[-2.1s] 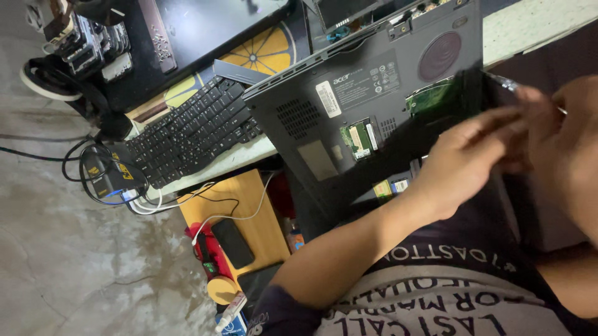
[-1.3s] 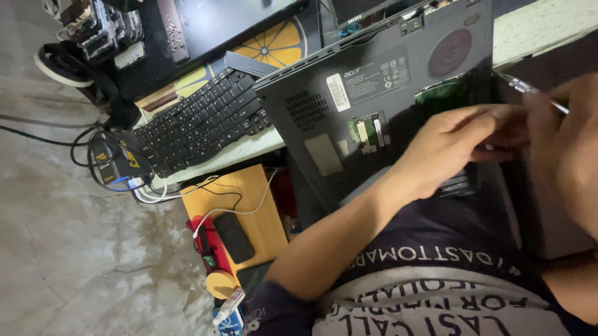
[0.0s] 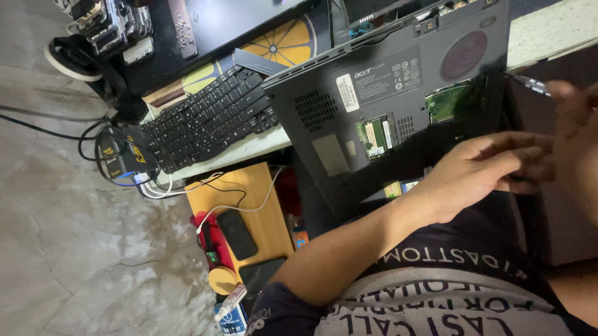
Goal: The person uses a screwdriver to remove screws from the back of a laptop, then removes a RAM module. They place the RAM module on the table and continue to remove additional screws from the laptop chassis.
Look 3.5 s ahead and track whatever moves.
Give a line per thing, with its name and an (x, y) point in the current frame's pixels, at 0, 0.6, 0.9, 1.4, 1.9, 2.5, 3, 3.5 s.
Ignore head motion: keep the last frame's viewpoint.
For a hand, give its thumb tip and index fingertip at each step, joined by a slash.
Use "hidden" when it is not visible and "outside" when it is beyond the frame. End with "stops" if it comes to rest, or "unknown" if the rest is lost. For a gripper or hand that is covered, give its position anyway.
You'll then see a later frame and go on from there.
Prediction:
silver screwdriver with red cap: (542, 89) (569, 111) (557, 104) hidden hidden hidden hidden hidden
left hand: (524, 155)/(540, 147) (493, 118)/(519, 91) (516, 88)/(535, 77) (515, 86)/(538, 76) (518, 85)/(540, 77) (511, 96)/(538, 72) (483, 149)/(506, 127) (307, 154)/(299, 148)
right hand: (545, 109)/(562, 116) (543, 111)/(565, 122) (541, 118)/(561, 124) (538, 124)/(554, 124) (540, 118)/(553, 111) (527, 97)/(538, 90) unknown

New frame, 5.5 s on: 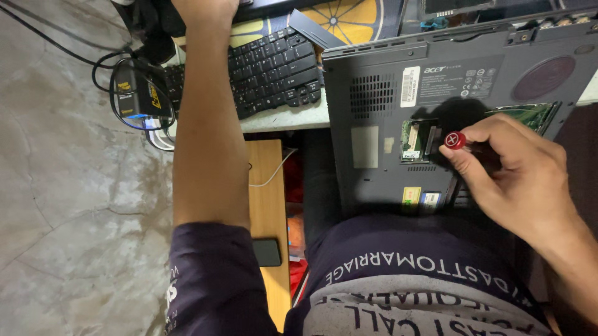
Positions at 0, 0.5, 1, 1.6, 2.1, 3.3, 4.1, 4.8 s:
silver screwdriver with red cap: (454, 142) (442, 147) (447, 155) (504, 171) (478, 205) (503, 237) (485, 219) (471, 200)
right hand: (450, 148)/(459, 138) (442, 154)/(449, 143) (447, 161)/(453, 150) (495, 177)/(530, 150) (471, 213)/(494, 191) (502, 248)/(505, 233) (496, 246)/(491, 229) (473, 224)/(479, 211)

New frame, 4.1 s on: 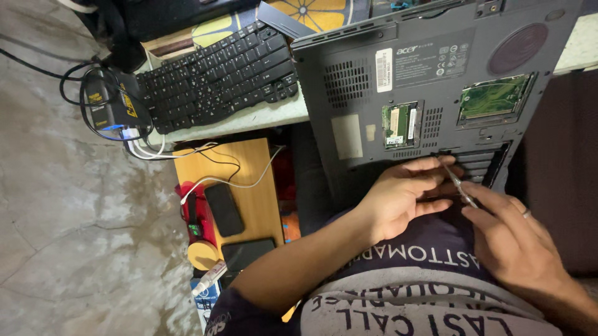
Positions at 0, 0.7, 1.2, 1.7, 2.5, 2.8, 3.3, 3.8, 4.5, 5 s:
silver screwdriver with red cap: (466, 195) (451, 177) (451, 174) (451, 173) (449, 172) (447, 169) (444, 169) (451, 165) (439, 194) (466, 119)
left hand: (436, 173)/(453, 162) (423, 167)/(444, 160) (452, 206)/(452, 198) (426, 172)/(434, 160) (442, 42)/outside (443, 41)/outside (441, 39)/outside (440, 40)/outside (403, 94)/(414, 5) (387, 102)/(396, 7)
right hand: (480, 221)/(472, 204) (455, 201)/(458, 188) (458, 197)/(487, 214) (456, 197)/(489, 210) (461, 196)/(485, 206) (460, 197)/(486, 209) (453, 191)/(475, 200) (453, 191)/(488, 200) (446, 204)/(445, 184) (443, 120)/(458, 112)

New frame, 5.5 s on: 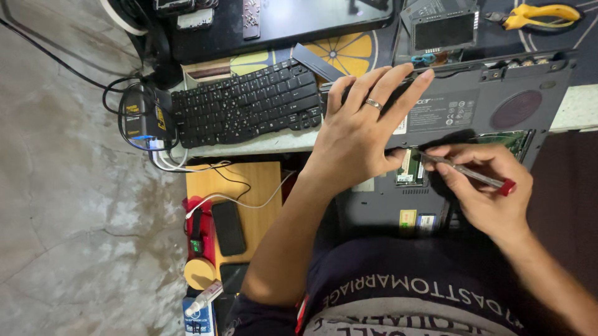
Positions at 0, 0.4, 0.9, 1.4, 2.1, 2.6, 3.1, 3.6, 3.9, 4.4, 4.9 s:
silver screwdriver with red cap: (467, 173) (471, 168) (470, 166) (471, 169) (470, 171) hidden hidden hidden hidden (477, 159) (434, 220)
green RAM module with white label: hidden hidden hidden hidden hidden hidden hidden hidden hidden (421, 125) (405, 170)
left hand: (405, 153)/(425, 76) (403, 152)/(424, 77) (401, 148)/(424, 75) (401, 147)/(427, 76) (402, 153)/(426, 82) (402, 148)/(429, 79) (403, 155)/(427, 81) (403, 150)/(430, 80) (406, 155)/(427, 82) (372, 129)/(390, 115) (396, 176)/(391, 169)
right hand: (446, 167)/(459, 162) (450, 165)/(464, 157) (451, 164)/(465, 163) (451, 167)/(465, 166) (450, 167)/(463, 166) (469, 145)/(474, 141) (460, 136)/(461, 134) (445, 126)/(443, 125) (433, 95)/(430, 96) (448, 126)/(439, 117) (429, 199)/(427, 178)

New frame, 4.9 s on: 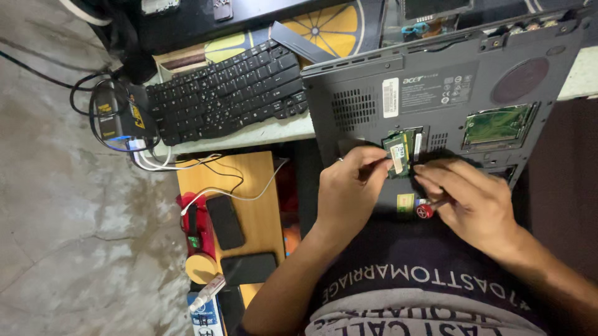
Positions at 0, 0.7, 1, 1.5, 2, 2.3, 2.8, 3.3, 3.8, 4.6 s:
silver screwdriver with red cap: (430, 206) (426, 207) (437, 206) (437, 207) (436, 204) (429, 197) (410, 205) (406, 203) (402, 210) (397, 224)
green RAM module with white label: (397, 155) (402, 154) (404, 152) (403, 150) (404, 151) (405, 149) (404, 147) (401, 143) stops
left hand: (388, 163)/(382, 155) (394, 159)/(387, 153) (397, 162)/(385, 142) (397, 159)/(390, 139) (397, 160)/(391, 141) (380, 163)/(393, 141) (396, 156)/(389, 83) (396, 146)/(403, 42) (392, 138)/(402, 46) (393, 141)/(397, 44)
right hand: (425, 184)/(421, 163) (422, 184)/(419, 165) (432, 185)/(429, 168) (431, 186)/(430, 170) (433, 183)/(430, 165) (436, 177)/(426, 157) (422, 205)/(400, 163) (416, 206)/(403, 155) (410, 204)/(401, 155) (422, 211)/(400, 164)

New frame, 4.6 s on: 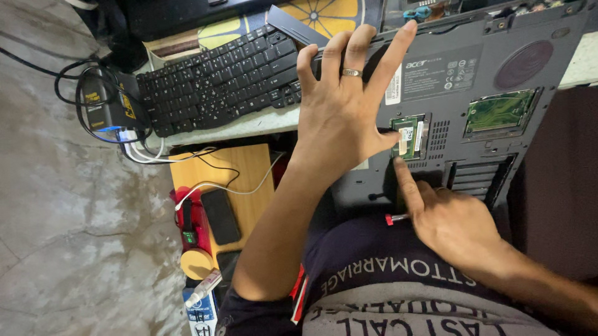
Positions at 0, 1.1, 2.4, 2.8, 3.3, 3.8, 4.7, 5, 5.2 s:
silver screwdriver with red cap: (400, 217) (401, 220) (460, 231) (435, 212) (421, 207) (426, 207) (409, 194) (420, 193) (414, 170)
left hand: (398, 133)/(409, 29) (403, 134)/(410, 29) (397, 144)/(410, 36) (402, 140)/(413, 36) (401, 138)/(414, 36) (410, 139)/(412, 35) (402, 135)/(406, 30) stops
right hand: (425, 205)/(403, 157) (426, 211)/(403, 163) (436, 222)/(428, 198) (418, 214)/(420, 195) (412, 209)/(411, 185) (427, 214)/(414, 195) (420, 195)/(407, 164) (421, 197)/(415, 151) (421, 174)/(416, 129)

